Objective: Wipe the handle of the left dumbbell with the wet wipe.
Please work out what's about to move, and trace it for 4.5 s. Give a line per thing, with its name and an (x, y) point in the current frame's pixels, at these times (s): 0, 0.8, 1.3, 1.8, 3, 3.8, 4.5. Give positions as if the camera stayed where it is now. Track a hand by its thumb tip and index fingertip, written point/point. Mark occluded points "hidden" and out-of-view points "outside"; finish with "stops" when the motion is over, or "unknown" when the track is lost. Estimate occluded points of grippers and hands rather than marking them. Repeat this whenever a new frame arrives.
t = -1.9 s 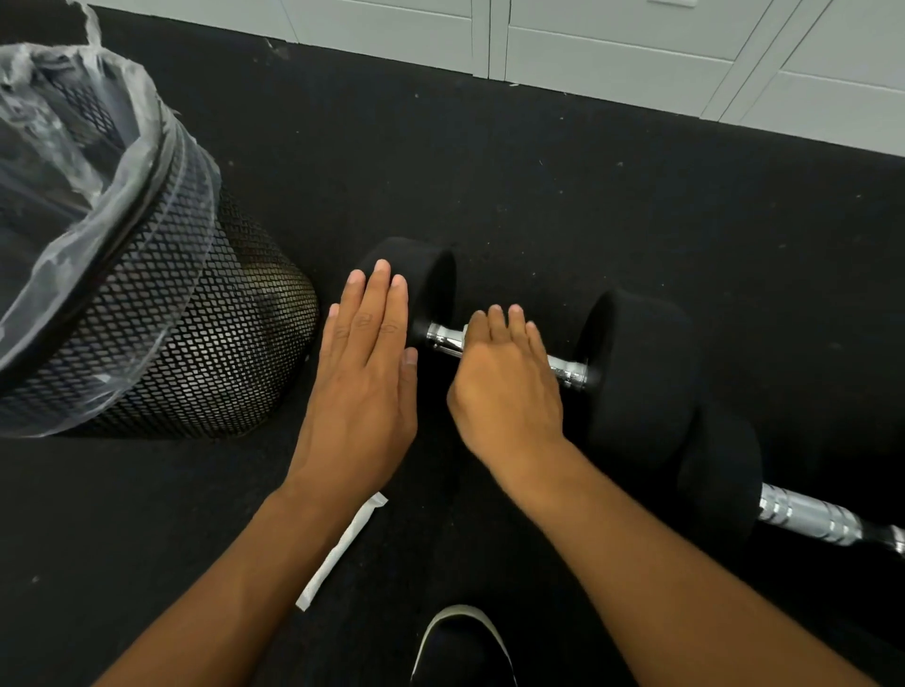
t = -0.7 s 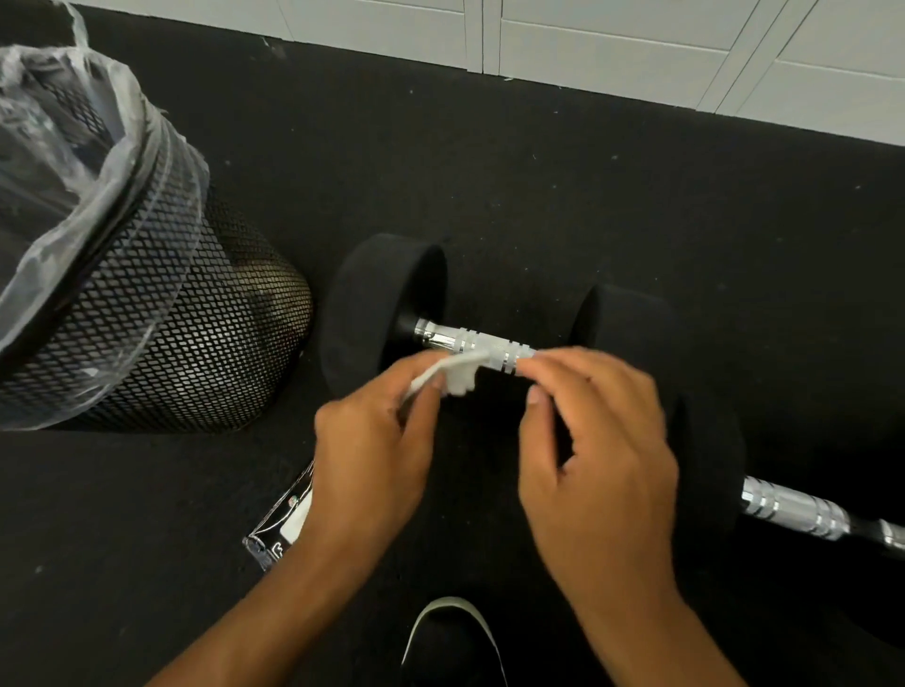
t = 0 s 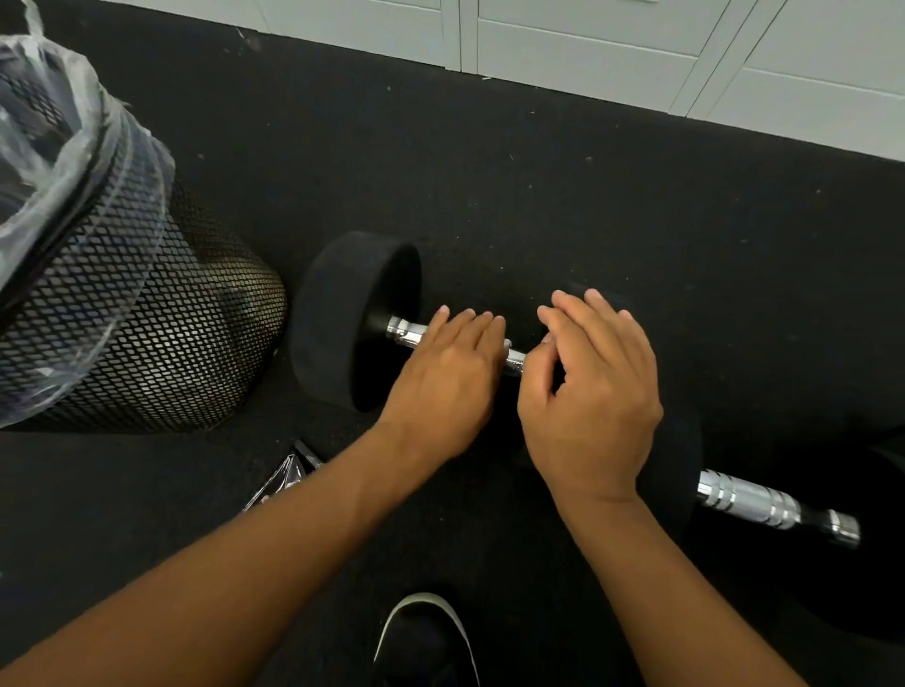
white wet wipe: (494, 329) (526, 340) hidden hidden (449, 378) (427, 373) (427, 381)
left hand: (487, 361)/(492, 328) (518, 406)/(525, 335) (526, 382)/(527, 323) (533, 365)/(526, 355) (436, 377)/(460, 356) (412, 372)/(442, 365) (362, 350)/(365, 287)
right hand: (563, 335)/(557, 308) (598, 338)/(578, 300) (601, 342)/(579, 305) (604, 337)/(571, 311) (574, 329)/(560, 310) (436, 406)/(455, 385) (417, 393)/(417, 365)

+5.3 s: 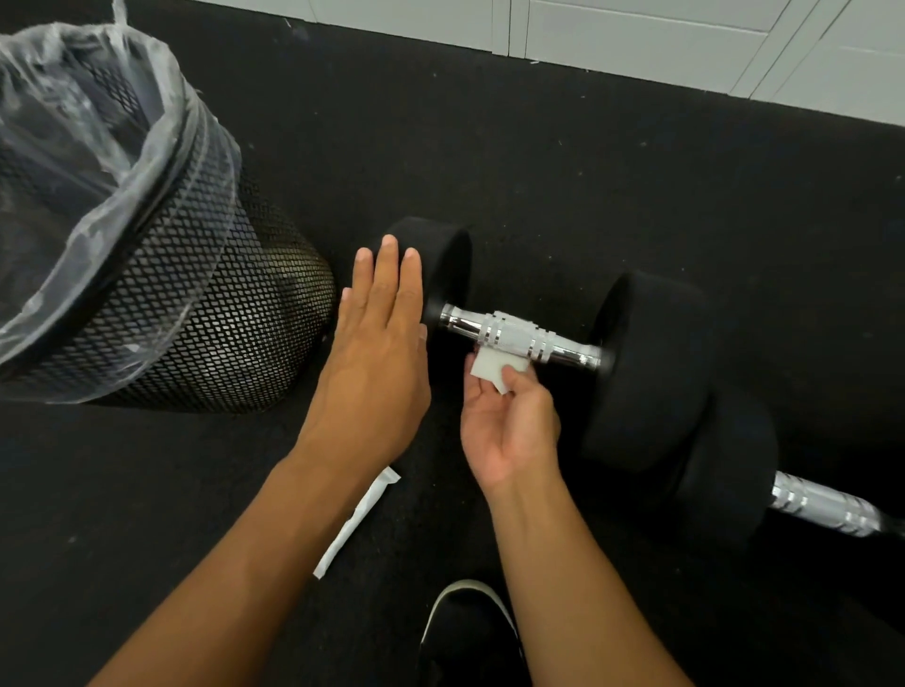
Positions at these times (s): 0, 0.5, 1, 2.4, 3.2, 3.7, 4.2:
white wet wipe: (499, 364) (499, 367) (460, 366) (484, 368) (469, 411) (503, 367) (525, 341)
left hand: (411, 330)/(400, 254) (410, 327)/(402, 248) (405, 328)/(401, 251) (414, 329)/(400, 252) (467, 409)/(473, 417) (489, 372)/(505, 346) (515, 359)/(529, 334)
right hand: (496, 375)/(502, 343) (491, 381)/(496, 346) (455, 390)/(458, 356) (470, 406)/(480, 349) (493, 436)/(509, 409) (610, 369)/(597, 313) (636, 348)/(613, 311)

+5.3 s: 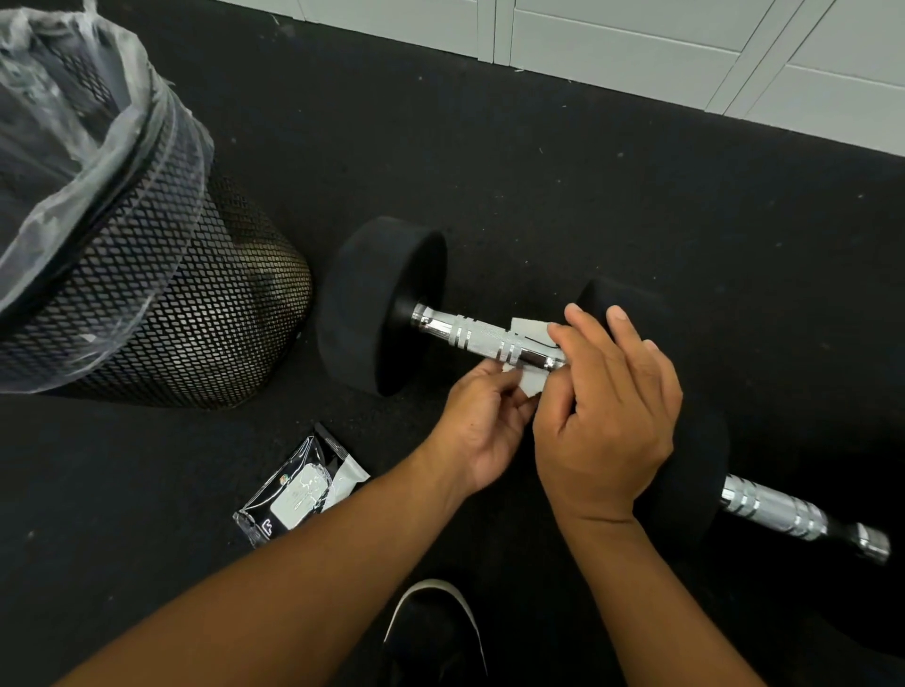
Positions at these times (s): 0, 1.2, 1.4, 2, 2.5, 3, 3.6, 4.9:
white wet wipe: (532, 354) (490, 347) (508, 291) (539, 333) (525, 330) (466, 309) (470, 342) (460, 329)
left hand: (523, 372)/(539, 353) (477, 377)/(485, 312) (476, 353)/(504, 280) (534, 394)/(557, 342) (508, 395)/(533, 330) (458, 361)/(458, 297) (448, 322)/(466, 306) (446, 357)/(449, 302)

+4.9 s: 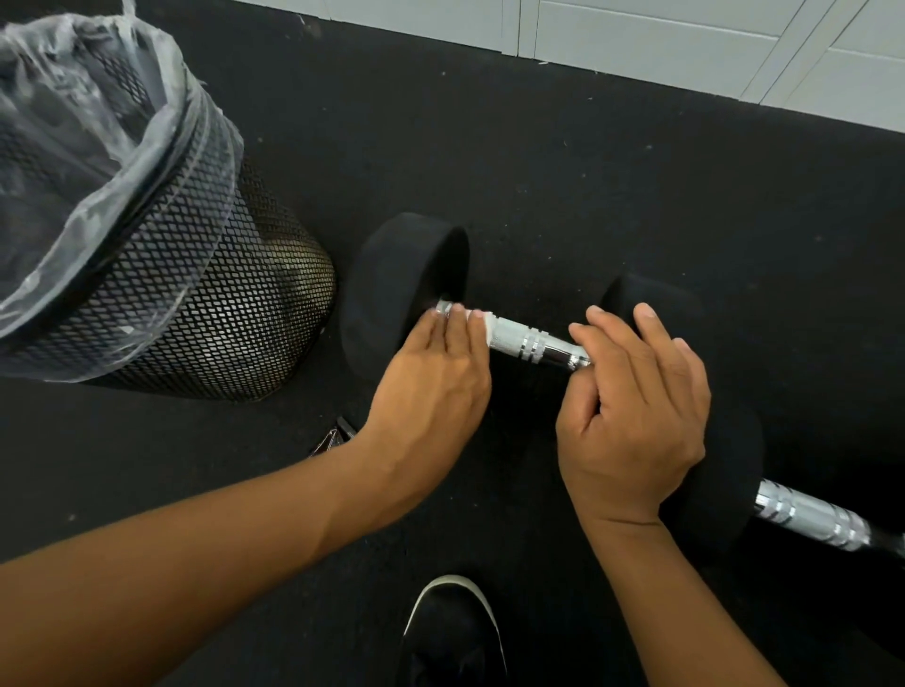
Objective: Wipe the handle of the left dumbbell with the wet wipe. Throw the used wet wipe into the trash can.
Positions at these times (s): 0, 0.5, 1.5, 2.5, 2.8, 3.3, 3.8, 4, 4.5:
white wet wipe: (484, 324) (476, 357) (441, 394) (485, 441) (510, 338) (555, 367) (477, 373) (421, 334) outside
left hand: (469, 352)/(472, 297) (479, 370)/(463, 335) (393, 380)/(399, 308) (502, 434)/(496, 402) (508, 341)/(505, 324) (519, 391)/(565, 358) (480, 365)/(474, 348) (432, 337)/(431, 316) outside
right hand: (617, 352)/(591, 322) (542, 422)/(557, 359) (462, 401)/(446, 361) (496, 443)/(465, 420) (523, 454)/(514, 411) (555, 471)/(529, 445) (500, 396)/(519, 339) (447, 353)/(438, 331) outside

